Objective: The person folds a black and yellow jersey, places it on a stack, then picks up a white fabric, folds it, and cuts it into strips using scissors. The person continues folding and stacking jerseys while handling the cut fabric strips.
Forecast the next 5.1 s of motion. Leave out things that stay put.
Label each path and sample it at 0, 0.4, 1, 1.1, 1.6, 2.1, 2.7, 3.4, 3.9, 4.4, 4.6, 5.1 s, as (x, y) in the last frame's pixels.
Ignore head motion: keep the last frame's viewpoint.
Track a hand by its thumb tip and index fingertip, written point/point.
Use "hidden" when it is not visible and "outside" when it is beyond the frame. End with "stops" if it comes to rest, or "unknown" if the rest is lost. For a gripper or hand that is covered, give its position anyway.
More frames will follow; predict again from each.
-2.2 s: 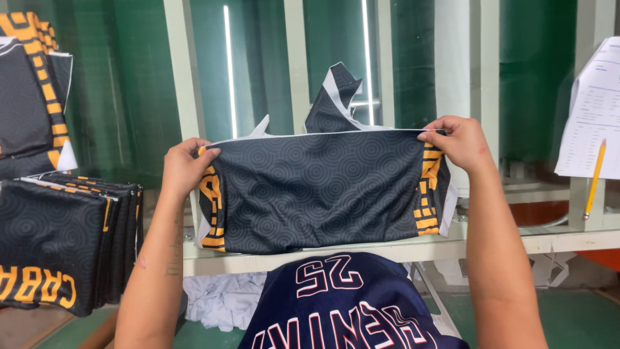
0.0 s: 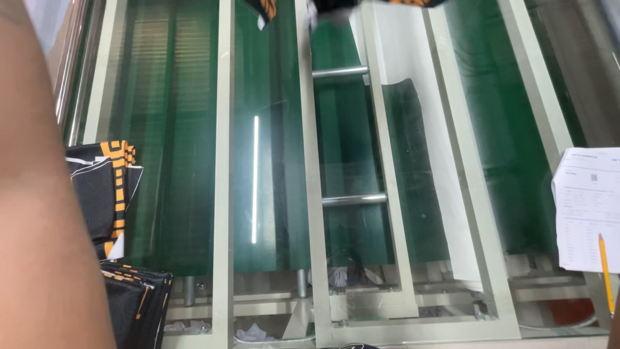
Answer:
black and yellow number 28 jersey: hidden (283, 41) (337, 145) (340, 164) (329, 208) (340, 208) (354, 188) (344, 194) (336, 199) stops
yellow pencil: (606, 276) (606, 276) (606, 276) (606, 276) (606, 276) (606, 276) (606, 276) (606, 276) (606, 276) (617, 297) outside outside

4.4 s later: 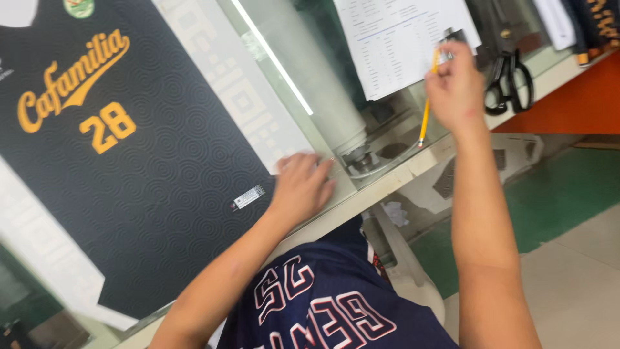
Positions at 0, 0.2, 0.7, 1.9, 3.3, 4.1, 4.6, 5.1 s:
black and yellow number 28 jersey: (131, 155) (131, 155) (131, 155) (131, 155) (139, 153) (156, 139) (158, 74) (115, 65)
yellow pencil: (429, 99) (424, 108) (447, 103) (467, 96) (394, 77) stops
left hand: (330, 186)/(329, 162) (377, 137)/(377, 101) (378, 124)/(378, 88) (381, 128)/(382, 91) (104, 335)/(99, 328) outside outside outside
right hand: (425, 74)/(433, 61) (433, 86)/(430, 69) (412, 76)/(415, 75) (438, 69)/(451, 70) (281, 233)/(275, 232) (195, 51)/(192, 48) unknown

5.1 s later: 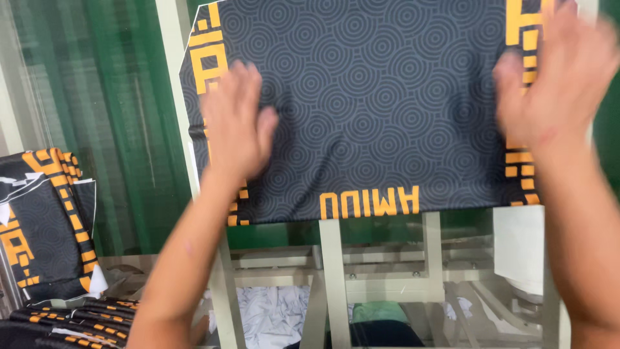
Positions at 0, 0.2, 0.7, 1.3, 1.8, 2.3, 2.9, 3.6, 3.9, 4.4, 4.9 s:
black and yellow number 28 jersey: (373, 107) (380, 119) (380, 297) (374, 341) (351, 307) (365, 327) (374, 316) outside outside outside outside
left hand: (271, 108)/(250, 66) (306, 205)/(289, 163) (312, 339)/(298, 306) outside outside outside (254, 346)/(251, 339) (142, 343)/(140, 328) (164, 343)/(164, 324) (323, 301)/(317, 294) outside

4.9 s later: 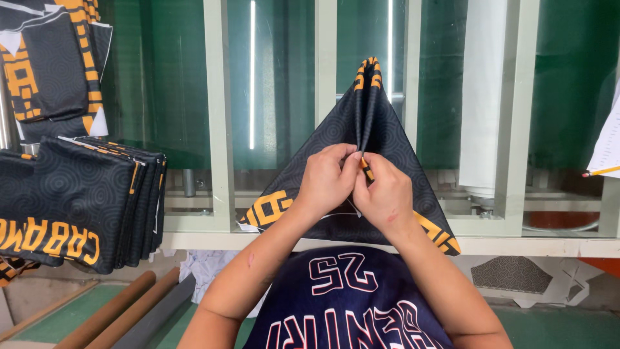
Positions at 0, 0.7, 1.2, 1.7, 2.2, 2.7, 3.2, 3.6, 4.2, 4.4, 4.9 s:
black and yellow number 28 jersey: (354, 170) (362, 181) (350, 151) (339, 124) (342, 119) (334, 127) (410, 120) (378, 57) (357, 144) (401, 20) (354, 241)
left hand: (358, 152)/(356, 148) (336, 140)/(332, 136) unknown
right hand: (357, 167)/(363, 155) (384, 77)/(365, 71) unknown

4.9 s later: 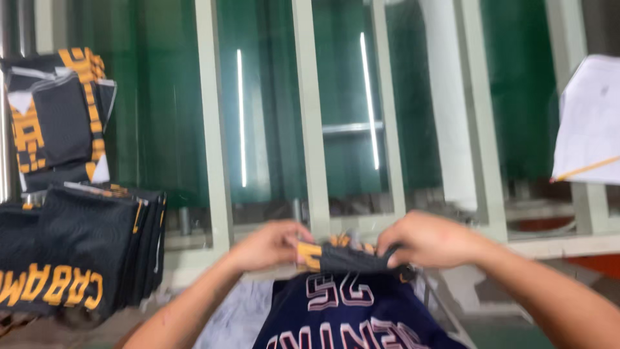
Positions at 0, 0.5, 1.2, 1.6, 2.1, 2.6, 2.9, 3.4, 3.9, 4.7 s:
black and yellow number 28 jersey: (351, 259) (333, 34) (328, 189) (326, 175) (342, 188) (133, 230) (92, 225) (19, 267) (76, 241) (84, 262)
left hand: (303, 254)/(308, 240) (257, 36)/(254, 9) (291, 251)/(292, 245) (283, 164)/(273, 144) (319, 201)/(297, 195) (115, 295)/(104, 288) (90, 267)/(61, 272) (49, 287)/outside (97, 293)/(70, 287) (102, 220)/(112, 218)
right hand: (394, 256)/(381, 245) (404, 32)/(398, 22) (372, 247)/(363, 237) (358, 147)/(366, 130) (362, 197)/(378, 199) (177, 182)/(179, 170) (118, 179)/(118, 167) (47, 200)/(6, 176) (115, 191)/(144, 174) (105, 305)/(139, 294)

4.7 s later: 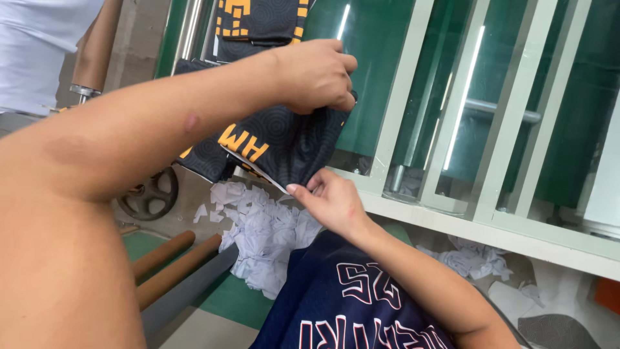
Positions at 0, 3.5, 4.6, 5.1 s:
black and yellow number 28 jersey: (286, 141) hidden (490, 143) (490, 143)
large white fabric piece: hidden (232, 277) outside outside
narrow white fabric strip: hidden hidden (591, 127) (509, 56)
left hand: (320, 103)/(329, 105) (251, 292)/(249, 289) outside outside
right hand: (291, 189)/(313, 192) (338, 210)/(337, 196) unknown

